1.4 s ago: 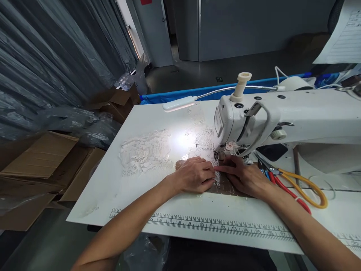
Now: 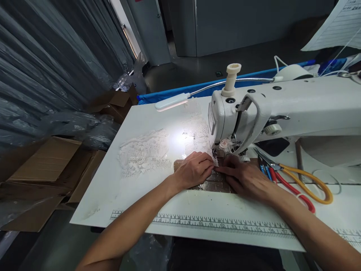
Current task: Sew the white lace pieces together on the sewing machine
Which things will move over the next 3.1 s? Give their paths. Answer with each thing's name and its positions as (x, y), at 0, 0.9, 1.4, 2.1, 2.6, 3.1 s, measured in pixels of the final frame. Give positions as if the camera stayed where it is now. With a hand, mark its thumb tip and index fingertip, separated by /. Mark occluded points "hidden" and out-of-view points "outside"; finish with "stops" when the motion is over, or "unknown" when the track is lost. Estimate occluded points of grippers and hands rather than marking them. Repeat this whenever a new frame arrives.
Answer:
left hand: (213, 166)/(213, 168) (212, 170)/(212, 172) (215, 177)/(212, 174) (212, 173)/(213, 163) (213, 172)/(213, 159) (213, 171)/(213, 158)
right hand: (228, 176)/(213, 170) (227, 171)/(215, 162) (228, 171)/(214, 164) (226, 169)/(216, 160) (230, 167)/(221, 160) (231, 163)/(226, 157)

